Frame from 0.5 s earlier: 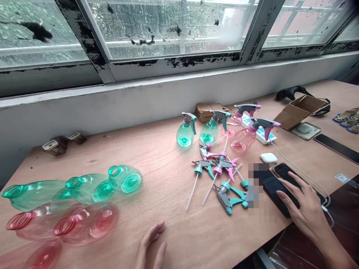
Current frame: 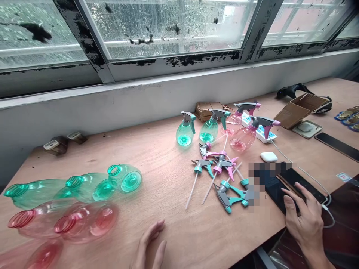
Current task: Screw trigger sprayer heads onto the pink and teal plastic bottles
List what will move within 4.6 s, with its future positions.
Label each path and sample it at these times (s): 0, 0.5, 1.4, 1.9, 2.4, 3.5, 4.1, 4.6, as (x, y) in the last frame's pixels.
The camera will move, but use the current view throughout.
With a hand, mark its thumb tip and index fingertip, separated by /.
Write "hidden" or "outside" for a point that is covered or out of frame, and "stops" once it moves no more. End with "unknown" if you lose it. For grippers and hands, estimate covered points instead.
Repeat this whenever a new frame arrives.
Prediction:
pink plastic bottle: (90, 221) (90, 221) (90, 221) (119, 229) (153, 220) (177, 232) (177, 226) (179, 230)
pink and grey trigger sprayer head: (224, 164) (224, 164) (224, 164) (224, 164) (217, 160) (230, 216) (221, 226) (223, 230)
right hand: (285, 199)/(280, 191) (279, 197)/(278, 182) unknown

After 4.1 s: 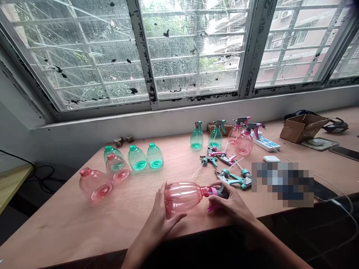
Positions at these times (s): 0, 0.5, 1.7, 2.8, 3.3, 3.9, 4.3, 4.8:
left hand: (182, 211)/(168, 181) (184, 212)/(170, 180) (185, 215)/(170, 179) (184, 217)/(169, 180) (183, 214)/(170, 181) (185, 219)/(171, 181) (184, 218)/(171, 183) (184, 216)/(171, 181)
right hand: (209, 197)/(210, 189) (210, 195)/(211, 193) (209, 202)/(210, 201) stops

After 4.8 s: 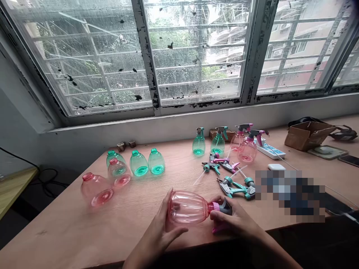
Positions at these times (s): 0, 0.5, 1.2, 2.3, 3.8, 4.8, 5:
left hand: (185, 226)/(173, 188) (185, 227)/(172, 188) (186, 230)/(168, 188) (184, 225)/(173, 191) (185, 228)/(170, 188) (186, 233)/(169, 189) (185, 229)/(173, 190)

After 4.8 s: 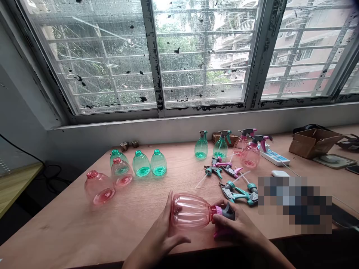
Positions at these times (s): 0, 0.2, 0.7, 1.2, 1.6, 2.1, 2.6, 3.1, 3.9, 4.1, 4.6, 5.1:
left hand: (187, 237)/(171, 191) (186, 232)/(175, 192) (185, 230)/(173, 191) (186, 231)/(173, 192) (184, 228)/(174, 192) (186, 231)/(171, 189) stops

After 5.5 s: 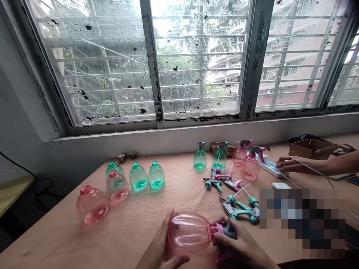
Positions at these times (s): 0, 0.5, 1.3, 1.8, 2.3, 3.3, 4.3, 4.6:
left hand: (183, 256)/(172, 210) (183, 256)/(172, 210) (186, 257)/(172, 207) (185, 251)/(176, 209) (185, 251)/(171, 205) (188, 263)/(171, 207) (187, 258)/(175, 208) (186, 255)/(173, 206)

